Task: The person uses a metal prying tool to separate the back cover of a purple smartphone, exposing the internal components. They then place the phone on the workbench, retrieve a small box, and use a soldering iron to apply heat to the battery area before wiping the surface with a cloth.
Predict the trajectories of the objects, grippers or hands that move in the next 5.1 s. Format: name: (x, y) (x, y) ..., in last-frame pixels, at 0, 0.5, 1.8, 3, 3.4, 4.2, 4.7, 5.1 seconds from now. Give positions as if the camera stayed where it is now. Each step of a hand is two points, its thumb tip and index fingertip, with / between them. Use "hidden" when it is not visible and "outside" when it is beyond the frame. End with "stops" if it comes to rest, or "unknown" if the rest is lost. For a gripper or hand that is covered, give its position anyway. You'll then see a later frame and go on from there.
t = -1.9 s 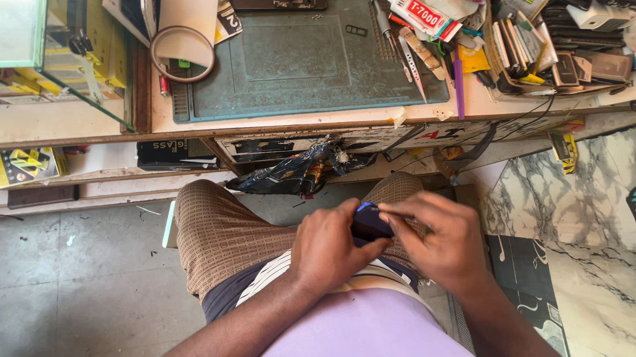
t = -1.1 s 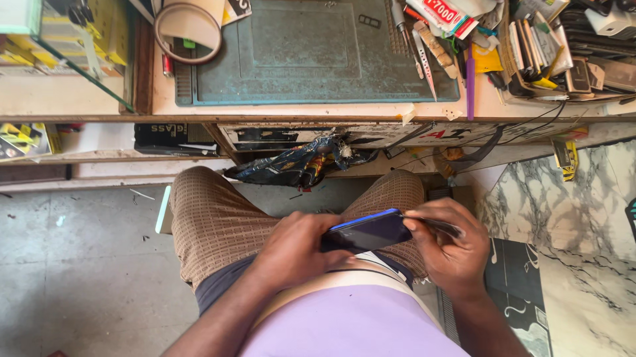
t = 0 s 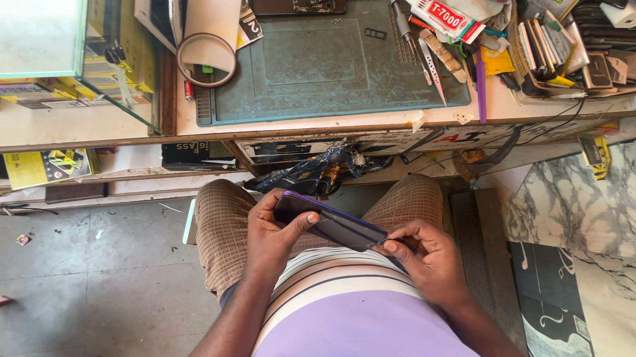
smartphone body: (332, 222) (319, 213) (303, 230) (304, 229) (321, 240) (328, 247) (356, 256) (356, 234)
purple phone back cover: (336, 211) (321, 198) (293, 212) (305, 210) (324, 227) (328, 227) (355, 239) (362, 224)
long metal prying tool: (432, 70) (432, 70) (482, 101) (367, 277) (433, 286) (373, 295) (424, 223) (417, 256)
small black-handled blade: (405, 245) (401, 236) (388, 95) stops
left hand: (315, 216)/(305, 207) (303, 209)/(289, 197) (304, 233)/(284, 201) (335, 228)/(303, 206) (344, 248)/(320, 202) (366, 267)/(332, 195) (363, 273)/(346, 188) (363, 260)/(339, 165)
right hand: (390, 245)/(390, 241) (398, 225)/(399, 230) (498, 91)/(494, 94) (337, 242)/(348, 237) (362, 254)/(376, 250) (340, 258)/(341, 247) (368, 235)/(376, 230) (367, 241)/(363, 221)

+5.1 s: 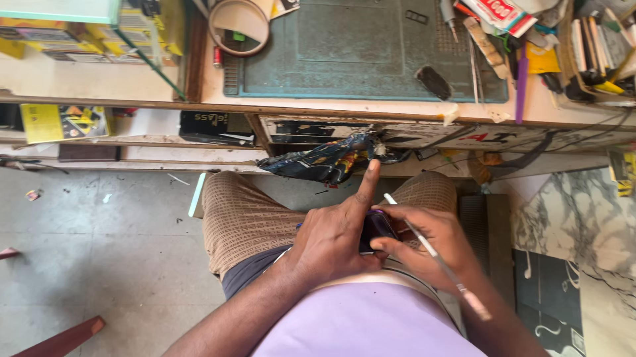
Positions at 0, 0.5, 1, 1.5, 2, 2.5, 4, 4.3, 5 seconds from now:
smartphone body: (376, 228) (359, 225) (347, 233) (350, 234) (362, 233) (385, 250) (391, 233) (398, 240) (403, 247)
purple phone back cover: (384, 218) (363, 214) (347, 214) (345, 202) (355, 197) (378, 201) (395, 201) (395, 201) (411, 207)
long metal prying tool: (437, 258) (451, 269) (414, 270) (422, 266) (409, 271) (474, 270) (442, 282) (482, 264) (498, 227)
left hand: (380, 254)/(369, 155) (326, 216)/(327, 209) (344, 224)/(335, 205) (356, 229)/(345, 205) (376, 242)/(364, 214) (398, 247)/(374, 207) (408, 229)/(390, 200) (412, 231)/(390, 207) (419, 237)/(404, 213)
right hand: (385, 236)/(383, 216) (399, 254)/(400, 225) (368, 243)/(367, 216) (372, 241)/(370, 227) (380, 245)/(383, 232) (406, 233)/(407, 222) (414, 239)/(418, 225) (422, 230)/(421, 218) (441, 221)/(440, 213)

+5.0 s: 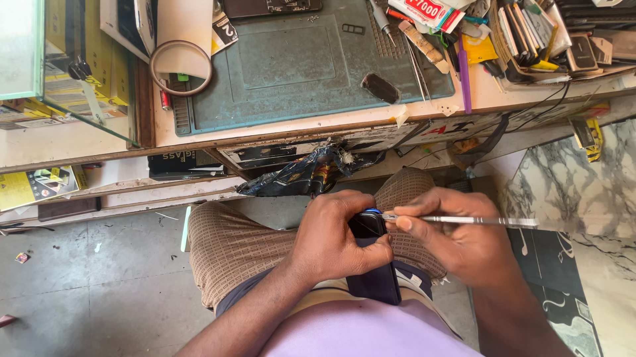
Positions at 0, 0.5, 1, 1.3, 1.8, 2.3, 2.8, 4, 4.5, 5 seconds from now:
smartphone body: (372, 253) (368, 247) (356, 233) (351, 233) (328, 230) (335, 230) (340, 231) (280, 206) (271, 215) (282, 210)
purple phone back cover: (374, 212) (373, 217) (352, 221) (348, 219) (344, 220) (349, 218) (352, 212) (281, 202) (286, 197) (299, 187)
long metal prying tool: (457, 219) (445, 270) (414, 256) (411, 271) (456, 273) (453, 288) (406, 278) (356, 238) (356, 243) (371, 232)
left hand: (385, 240)/(370, 218) (372, 227)/(355, 203) (372, 253)/(336, 172) (372, 258)/(352, 190) (356, 264)/(334, 192) (356, 253)/(331, 186) (358, 249)/(333, 188) (246, 195)/(276, 146) (232, 199)/(269, 151) (236, 193)/(282, 153)
right hand: (404, 221)/(403, 213) (390, 260)/(374, 238) (365, 280)/(357, 221) (363, 282)/(360, 227) (402, 248)/(391, 224) (389, 258)/(385, 243) (378, 250)/(376, 235) (306, 267)/(318, 207) (312, 252)/(312, 215) (333, 235)/(322, 210)

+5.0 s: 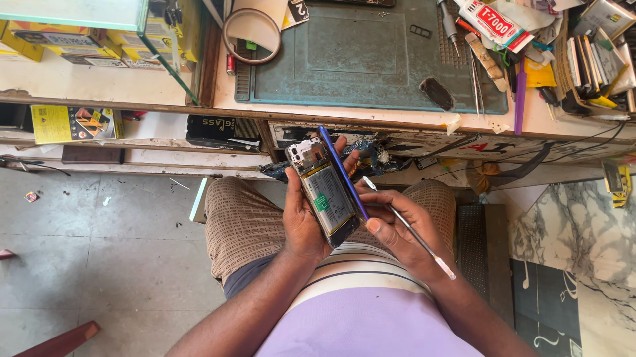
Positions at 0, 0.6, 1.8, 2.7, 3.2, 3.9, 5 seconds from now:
smartphone body: (323, 192) (321, 191) (325, 190) (344, 110) (377, 101) (382, 84) (380, 83)
purple phone back cover: (344, 174) (343, 176) (328, 188) (344, 108) (376, 99) (387, 78) (392, 52)
long metal prying tool: (409, 228) (406, 230) (405, 232) (517, 80) stops
left hand: (282, 168)/(332, 138) (278, 170)/(321, 136) (282, 169)/(329, 139) (336, 96)/(356, 61) (369, 98)/(353, 82) (366, 106)/(381, 56) (379, 63)/(377, 51)
right hand: (373, 225)/(360, 200) (369, 229)/(359, 203) (373, 215)/(370, 192) (429, 109)/(422, 108) (398, 124)/(392, 111) (374, 127)/(377, 101) (422, 105)/(427, 85)

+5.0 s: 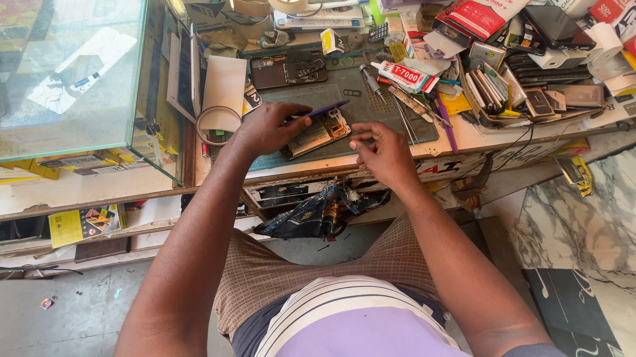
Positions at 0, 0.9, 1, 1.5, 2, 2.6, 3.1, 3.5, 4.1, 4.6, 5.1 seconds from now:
smartphone body: (316, 135) (310, 136) (308, 130) (306, 124) (308, 139) (310, 141) (312, 143) (311, 139) stops
purple phone back cover: (318, 111) (312, 131) (309, 126) (305, 120) (307, 135) (309, 137) (312, 137) (310, 122) (316, 107) (316, 103) (310, 105)
left hand: (309, 122)/(308, 112) (315, 132)/(300, 106) (309, 120)/(300, 103) (315, 125)/(281, 114) (295, 154)/(275, 146) (290, 158)/(275, 149) (291, 156)/(275, 147) (288, 152)/(273, 142) (287, 156)/(274, 142) (289, 157)/(276, 143) (295, 159)/(278, 140)
right hand: (355, 144)/(356, 128) (327, 146)/(330, 136) (322, 145)/(326, 132) (320, 148)/(323, 117) (333, 157)/(315, 125) (330, 160)/(313, 130) (335, 163)/(319, 130) (330, 133)/(318, 118) (334, 100)/(330, 97) (333, 94)/(331, 82) (334, 90)/(321, 86)

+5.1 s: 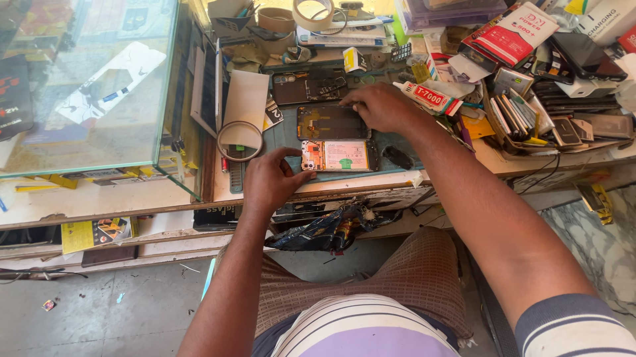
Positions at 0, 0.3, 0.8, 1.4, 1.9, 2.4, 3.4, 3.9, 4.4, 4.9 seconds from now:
grey precision screwdriver: hidden hidden hidden hidden (390, 99) (401, 132) (413, 149) (403, 129) stops
left hand: (315, 177)/(298, 157) (315, 175)/(298, 158) (314, 174)/(298, 158) (312, 174)/(298, 158) (303, 168)/(300, 158) (286, 164)/(292, 157) (304, 177)/(295, 163) (307, 177)/(294, 166) (307, 164)/(292, 160) (308, 163)/(294, 161)
right hand: (356, 109)/(343, 104) (378, 91)/(359, 87) (378, 118)/(386, 112) (373, 104)/(380, 98) (390, 112)/(402, 105) (398, 129)/(393, 131) (409, 157)/(407, 160) (397, 139)/(405, 131) (482, 64)/(499, 43) outside

